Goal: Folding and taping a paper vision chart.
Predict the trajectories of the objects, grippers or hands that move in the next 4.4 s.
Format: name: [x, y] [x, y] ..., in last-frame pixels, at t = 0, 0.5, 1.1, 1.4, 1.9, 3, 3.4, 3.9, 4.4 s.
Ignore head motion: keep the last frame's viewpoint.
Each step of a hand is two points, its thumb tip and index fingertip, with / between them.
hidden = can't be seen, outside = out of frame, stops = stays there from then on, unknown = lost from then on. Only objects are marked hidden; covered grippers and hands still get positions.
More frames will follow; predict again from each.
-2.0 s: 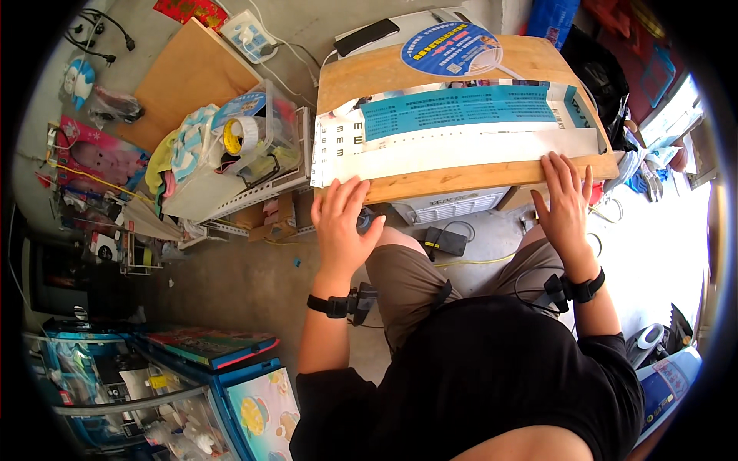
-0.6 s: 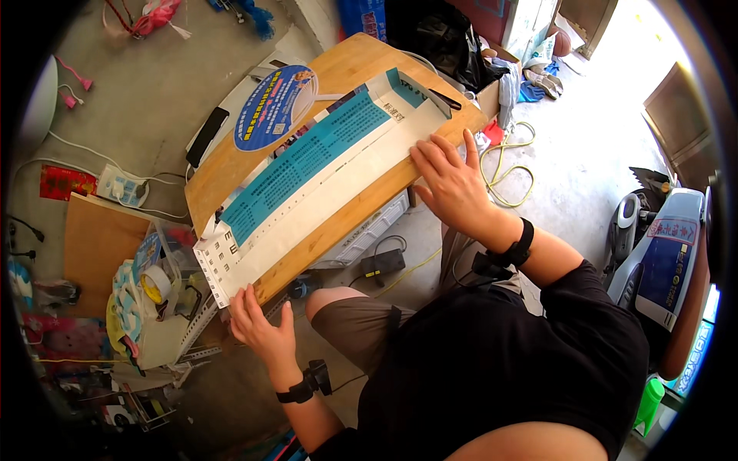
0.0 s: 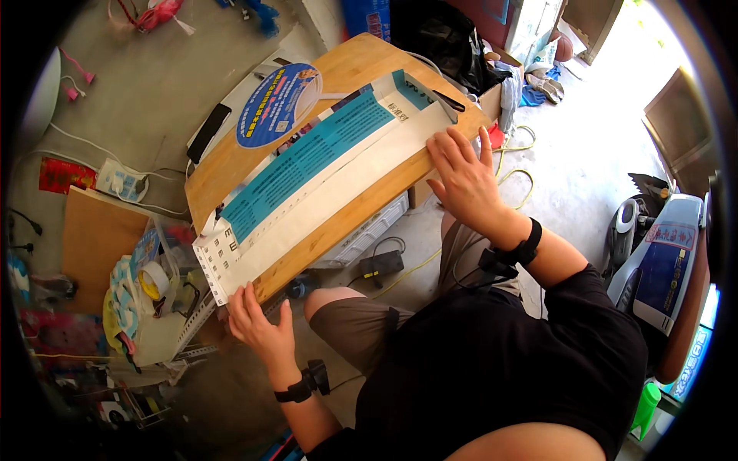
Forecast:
small black thread snips: [450, 101] [450, 101] [450, 101] [450, 101] [449, 101] [471, 128] [462, 124] stops
right hand: [434, 179]/[432, 141] [444, 174]/[434, 138] [440, 179]/[433, 141] [465, 149]/[469, 132] [465, 114]/[461, 101] [493, 129]/[492, 125] [489, 122]/[484, 122] [487, 121]/[485, 123] [484, 119]/[485, 121]

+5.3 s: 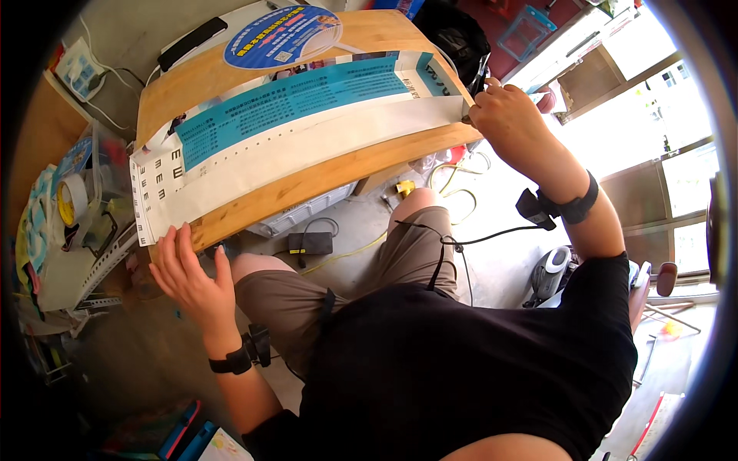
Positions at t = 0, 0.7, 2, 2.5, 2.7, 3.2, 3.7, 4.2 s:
small black thread snips: [467, 120] [469, 119] [215, 265] [204, 274] [204, 274] [205, 273] [204, 275] [198, 273]
left hand: [216, 243]/[183, 221] [219, 240]/[186, 218] [155, 234]/[160, 238] [185, 246]/[188, 254] [186, 245]/[189, 256] [189, 246]/[191, 255] [192, 243]/[195, 256] [193, 242]/[197, 257]
right hand: [488, 118]/[488, 122] [487, 118]/[487, 121] [252, 258]/[239, 247] [246, 268]/[232, 261] [249, 267]/[232, 260] [248, 268]/[226, 258] [250, 283]/[239, 274] [243, 292]/[239, 289]

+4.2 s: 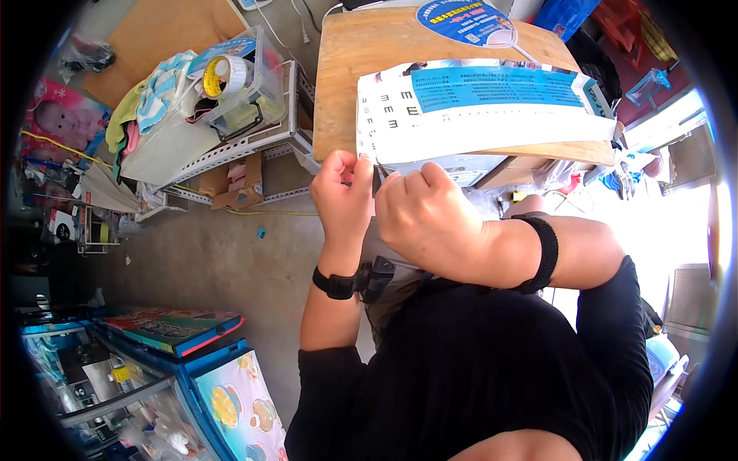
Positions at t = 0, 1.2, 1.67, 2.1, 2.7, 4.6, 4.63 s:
white and teal paper vision chart: [487, 108] [482, 108] [479, 105] [469, 110] [478, 107] stops
small black thread snips: [382, 172] [606, 124] [617, 127] stops
left hand: [366, 151]/[361, 167] [306, 142]/[293, 128] [406, 143]/[399, 90] [492, 154]/[514, 107] [496, 151]/[500, 143] [511, 159]/[515, 136] [512, 159]/[515, 136]
right hand: [409, 208]/[410, 203] [606, 132]/[606, 125] [604, 136]/[605, 123] [591, 163]/[597, 159] [577, 172]/[580, 141] [679, 314]/[691, 326] [679, 316]/[691, 328]

